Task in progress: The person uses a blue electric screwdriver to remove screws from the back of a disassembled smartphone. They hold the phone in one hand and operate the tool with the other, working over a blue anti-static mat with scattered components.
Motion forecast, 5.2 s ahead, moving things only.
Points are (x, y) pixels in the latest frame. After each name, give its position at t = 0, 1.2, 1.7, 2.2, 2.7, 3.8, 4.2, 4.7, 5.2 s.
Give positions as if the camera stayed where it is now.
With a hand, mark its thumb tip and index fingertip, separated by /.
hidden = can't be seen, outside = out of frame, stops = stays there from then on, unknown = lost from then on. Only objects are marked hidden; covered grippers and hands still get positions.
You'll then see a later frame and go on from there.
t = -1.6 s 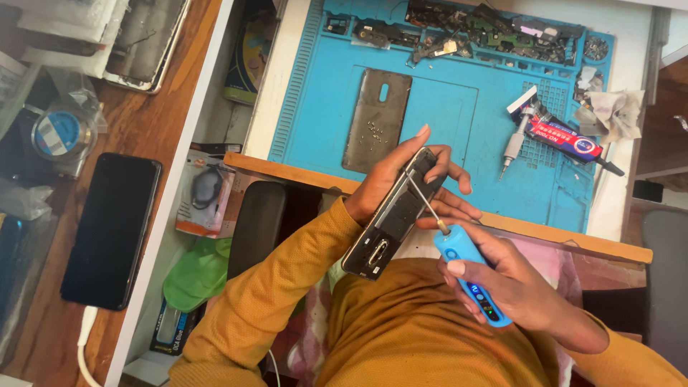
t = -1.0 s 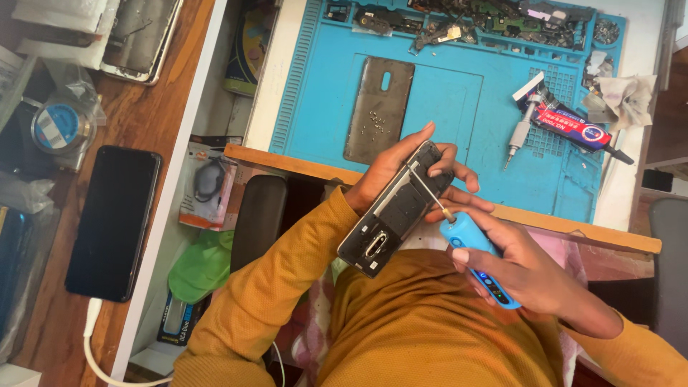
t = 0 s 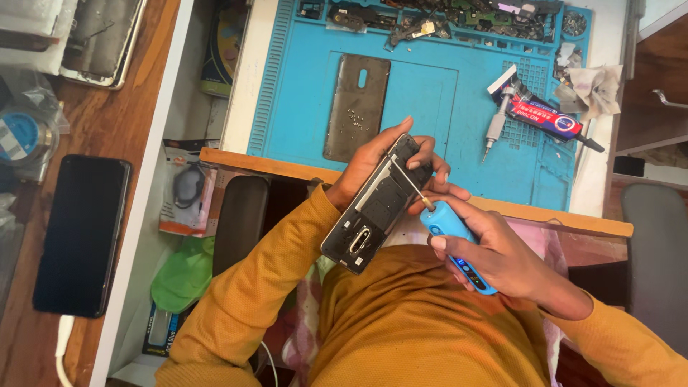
black smartphone without back cover: (377, 203) (374, 196) (380, 189) (397, 181) (402, 191) (392, 184) stops
blue electric screwdriver: (455, 243) (464, 234) (502, 211) (511, 200) (507, 200) (457, 254) stops
left hand: (404, 115)/(405, 166) (380, 104)/(391, 151) (384, 99)/(397, 144) (407, 92)/(417, 137) (421, 101)/(427, 148) (418, 92)/(425, 143) (421, 94)/(427, 144) (418, 93)/(423, 141) (430, 98)/(428, 146)
right hand: (432, 242)/(413, 209) (443, 237)/(427, 201) (469, 208)/(468, 178) (483, 202)/(503, 170) (481, 203)/(499, 170) (434, 258)/(419, 211) (440, 248)/(430, 201) (433, 246)/(422, 202) (436, 245)/(419, 207)

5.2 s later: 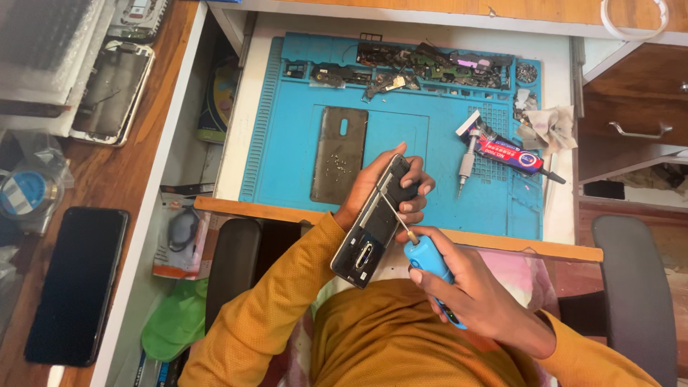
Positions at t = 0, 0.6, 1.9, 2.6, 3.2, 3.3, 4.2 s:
blue electric screwdriver: (433, 275) (441, 273) (459, 257) (457, 289) (471, 304) (471, 308) (456, 306)
right hand: (414, 272)/(398, 238) (418, 266)/(404, 236) (436, 250)/(424, 219) (439, 280)/(408, 252) (457, 272)/(414, 268) (458, 273)/(414, 270) (444, 273)/(408, 267)

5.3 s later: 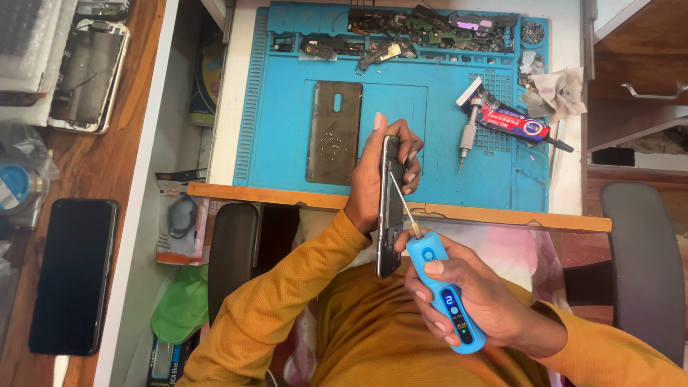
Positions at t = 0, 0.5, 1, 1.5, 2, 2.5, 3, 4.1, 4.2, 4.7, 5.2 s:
black smartphone without back cover: (389, 206) (388, 210) (400, 216) (410, 221) (417, 222) (391, 233) (373, 220) (375, 216) (373, 215) (375, 187) (374, 196)
blue electric screwdriver: (443, 287) (454, 259) (463, 241) (452, 226) (458, 225) (496, 219) (482, 146) (494, 142) (539, 117) (665, 72) (454, 233)
left hand: (376, 115)/(397, 158) (377, 115)/(401, 157) (420, 142)/(441, 148) (413, 145)/(427, 147) (408, 144)/(420, 142) (412, 155)/(425, 168) (414, 147)/(422, 161) (424, 146)/(443, 169) (412, 128)/(433, 167) (341, 95)/(356, 134) (344, 99)/(371, 145)
right hand: (431, 263)/(398, 248) (442, 242)/(418, 215) (445, 221)/(431, 201) (431, 226)/(440, 193) (441, 234)/(457, 194) (454, 233)/(477, 192) (433, 156)/(456, 134) (454, 149)/(470, 129) (492, 123)/(511, 107) (612, 75)/(654, 55) (428, 236)/(406, 202)

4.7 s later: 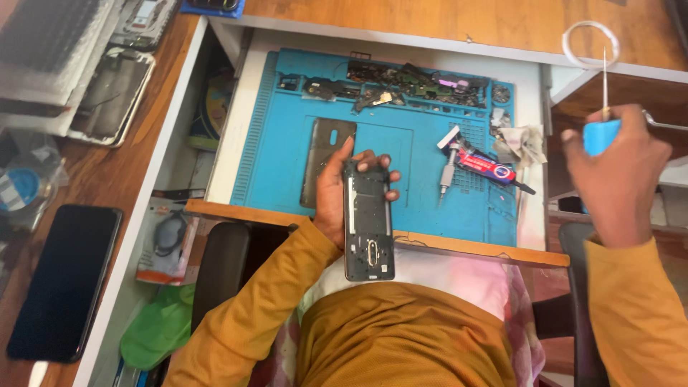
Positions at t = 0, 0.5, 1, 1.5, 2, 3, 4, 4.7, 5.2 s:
black smartphone without back cover: (369, 219) (367, 227) (369, 230) (368, 229) (384, 231) (378, 241) stops
blue electric screwdriver: (602, 142) (437, 264) (432, 270) (432, 299) (411, 309) (428, 282) (432, 269) (438, 265) (438, 265)
left hand: (344, 138)/(355, 172) (346, 142)/(368, 181) (356, 141)/(375, 183) (358, 144)/(377, 182) (356, 155)/(379, 182) (363, 146)/(387, 194) (367, 147)/(389, 202) (372, 150)/(388, 204) (371, 150)/(406, 205)
right hand: (563, 141)/(594, 129) (415, 264)/(395, 234) (413, 263)/(388, 234) (409, 280)/(386, 264) (394, 295)/(376, 277) (408, 282)/(390, 257) (408, 267)/(400, 242) (411, 262)/(405, 231) (414, 261)/(411, 241)

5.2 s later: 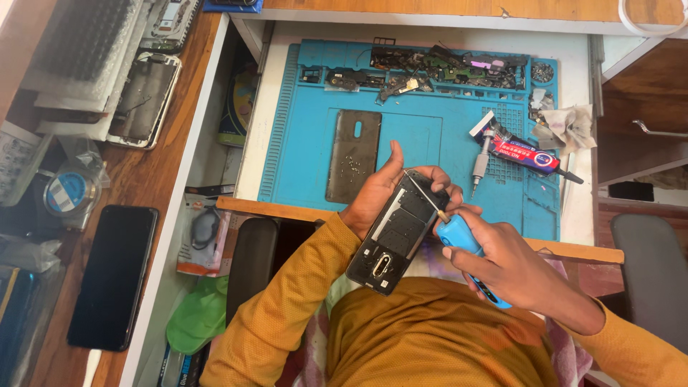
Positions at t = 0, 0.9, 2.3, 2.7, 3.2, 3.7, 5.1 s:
black smartphone without back cover: (398, 232) (401, 236) (416, 210) (416, 212) (417, 213) stops
blue electric screwdriver: (469, 255) (477, 250) (483, 231) (481, 227) (482, 227) (482, 227) (492, 241)
left hand: (392, 137)/(432, 193) (396, 141)/(457, 189) (443, 199)/(462, 154) (435, 176)/(456, 160) (435, 179)/(458, 164) (436, 181)/(456, 164) (444, 184)/(459, 167)
right hand: (442, 251)/(438, 231) (454, 242)/(446, 226) (459, 243)/(454, 206) (457, 237)/(456, 203) (460, 238)/(455, 208) (460, 238)/(454, 204) (466, 238)/(464, 215)

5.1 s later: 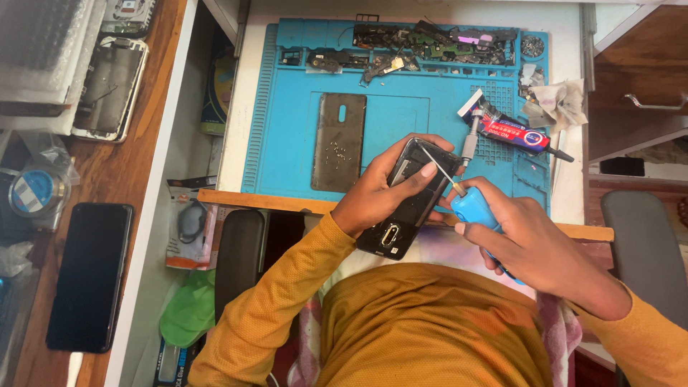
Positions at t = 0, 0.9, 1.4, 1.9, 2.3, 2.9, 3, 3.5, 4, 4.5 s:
blue electric screwdriver: (482, 226) (490, 229) (479, 220) (475, 222) (474, 223) (478, 211) stops
left hand: (431, 168)/(447, 149) (426, 160)/(441, 142) (425, 157)/(439, 121) (423, 156)/(440, 144) (423, 156)/(439, 143) (423, 160)/(439, 153) (426, 160)/(440, 156) (425, 160)/(436, 150) (424, 158)/(433, 146) (422, 159)/(429, 144)

